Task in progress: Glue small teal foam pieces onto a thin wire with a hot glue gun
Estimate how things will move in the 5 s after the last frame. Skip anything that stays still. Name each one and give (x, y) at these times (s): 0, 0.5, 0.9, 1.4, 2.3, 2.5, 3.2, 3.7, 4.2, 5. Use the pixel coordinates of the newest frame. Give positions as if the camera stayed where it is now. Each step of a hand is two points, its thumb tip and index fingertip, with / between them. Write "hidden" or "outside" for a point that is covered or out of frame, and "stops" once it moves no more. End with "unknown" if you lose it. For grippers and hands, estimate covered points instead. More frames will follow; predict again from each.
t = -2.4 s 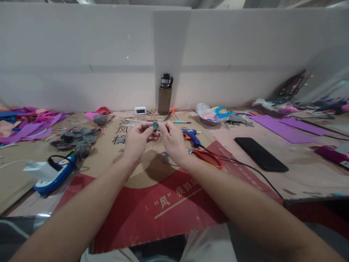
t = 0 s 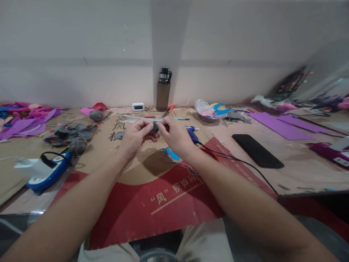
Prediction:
small teal craft piece with gray strand: (155, 127) (157, 130) (153, 129) (160, 128) (142, 120) (136, 114) (126, 109) (138, 119) (141, 120) (144, 120)
blue hot glue gun: (191, 131) (191, 131) (191, 131) (191, 131) (191, 131) (191, 131) (185, 130) (187, 112) (169, 115) (168, 117)
left hand: (156, 125)/(155, 128) (158, 129)/(158, 131) (153, 127)/(151, 130) (156, 127)/(159, 130) (141, 119)/(141, 121) (136, 114)/(134, 115) (124, 110)/(123, 111) (136, 118)/(134, 119) (140, 120)/(137, 122) (143, 119)/(141, 122)
right hand: (158, 123)/(163, 131) (157, 126)/(163, 134) (157, 122)/(160, 128) (165, 127)/(165, 127) (151, 138)/(148, 143) (148, 145)/(147, 152) (185, 131)/(188, 129) (185, 124)/(184, 120) (166, 129)/(164, 125) (165, 130)/(163, 124)

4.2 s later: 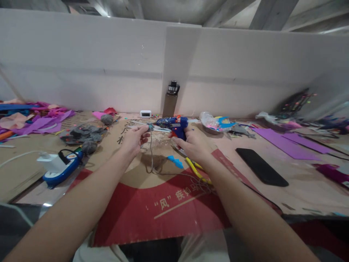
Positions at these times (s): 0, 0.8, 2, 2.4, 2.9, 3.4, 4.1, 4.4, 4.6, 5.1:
small teal craft piece with gray strand: (151, 127) (154, 126) (153, 126) (154, 127) (148, 125) (156, 127) (162, 129) (163, 130) (165, 132) (168, 134)
blue hot glue gun: (178, 124) (177, 126) (177, 125) (177, 125) (187, 123) (190, 136) (197, 139) stops
left hand: (149, 127)/(147, 128) (153, 126)/(150, 129) (153, 126)/(150, 127) (154, 125)/(151, 128) (148, 123)/(145, 124) (155, 128)/(154, 127) (161, 131)/(160, 130) (163, 131)/(161, 130) (166, 132)/(164, 130) (168, 136)/(169, 136)
right hand: (174, 137)/(171, 133) (173, 138)/(171, 132) (173, 137)/(172, 131) (174, 137)/(172, 129) (181, 134)/(181, 133) (187, 137)/(191, 137) (162, 134)/(168, 129) (168, 131)/(167, 133) (169, 129)/(169, 133) (171, 127)/(174, 134)

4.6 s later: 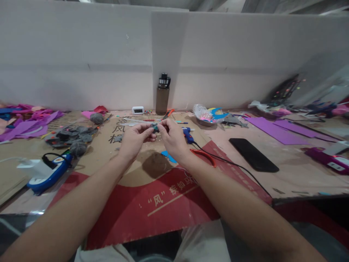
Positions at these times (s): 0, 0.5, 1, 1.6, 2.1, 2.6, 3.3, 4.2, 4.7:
small teal craft piece with gray strand: (155, 128) (158, 130) (160, 133) (161, 133) (158, 134) (155, 134) (157, 135) (157, 138) (153, 133)
left hand: (155, 128)/(155, 126) (158, 132)/(159, 132) (158, 134)/(163, 133) (160, 137)/(161, 131) (160, 135)/(160, 135) (155, 134)/(155, 135) (159, 133)/(160, 136) (153, 140)/(156, 139) (152, 134)/(152, 134)
right hand: (159, 124)/(160, 129) (161, 123)/(164, 130) (162, 123)/(167, 132) (162, 124)/(167, 135) (159, 126)/(166, 137) (158, 135)/(161, 139) (160, 131)/(161, 130) (158, 137)/(159, 140) (157, 134)/(159, 131)

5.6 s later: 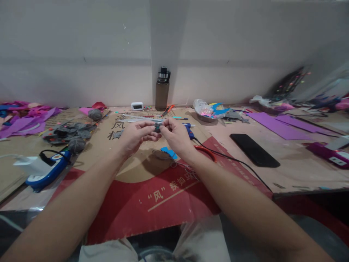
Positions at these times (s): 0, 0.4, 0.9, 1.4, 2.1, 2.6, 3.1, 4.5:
small teal craft piece with gray strand: (158, 127) (143, 118) (135, 114) (141, 118) (140, 121) (139, 120) (139, 117) (139, 116)
blue hot glue gun: (188, 128) (188, 128) (181, 128) (178, 122) (173, 109) (169, 112) (166, 115) (166, 116)
left hand: (156, 129)/(158, 127) (143, 117)/(143, 119) (133, 114)/(134, 114) (141, 119)/(141, 119) (140, 120)/(140, 121) (139, 118)/(138, 119) stops
right hand: (161, 127)/(163, 130) (152, 136)/(149, 138) (182, 123)/(185, 123) unknown

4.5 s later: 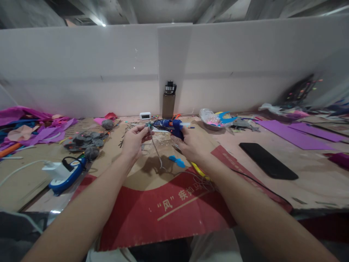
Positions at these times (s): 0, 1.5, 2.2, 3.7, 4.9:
small teal craft piece with gray strand: (149, 126) (149, 129) (160, 133) (163, 137) (164, 138)
blue hot glue gun: (174, 126) (185, 127) (195, 138) stops
left hand: (151, 127)/(149, 128) (150, 130)/(148, 129) (158, 135)/(158, 133) (163, 136)/(163, 138) (166, 137)/(164, 137)
right hand: (173, 136)/(171, 130) (182, 133)/(184, 133) (158, 137)/(165, 134) (165, 134)/(168, 140) (168, 137)/(169, 137)

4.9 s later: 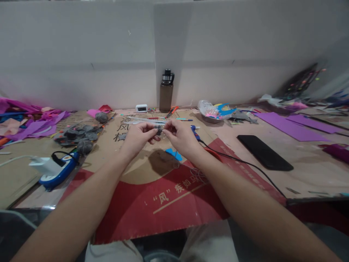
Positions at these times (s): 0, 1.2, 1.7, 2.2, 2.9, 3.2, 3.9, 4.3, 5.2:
small teal craft piece with gray strand: (159, 131) (158, 128) (147, 121) (147, 121) (147, 121) (146, 122) (146, 122) (147, 122) (155, 124)
blue hot glue gun: (194, 131) (194, 131) (189, 131) (185, 119) (173, 114) (169, 117) (168, 118) (169, 117) (177, 130)
left hand: (162, 130)/(160, 130) (159, 127)/(157, 130) (147, 119)/(147, 121) (145, 120)/(145, 122) (145, 121)/(144, 123) (145, 120)/(144, 123) (146, 120)/(145, 123) (146, 120)/(145, 123) (155, 124)/(155, 124)
right hand: (164, 130)/(165, 129) (161, 132)/(161, 137) (191, 122)/(193, 126) (185, 127)/(186, 124) (173, 126)/(168, 114) (173, 129)/(169, 118) (173, 130)/(169, 121) (174, 130)/(170, 120) (177, 122)/(180, 121)

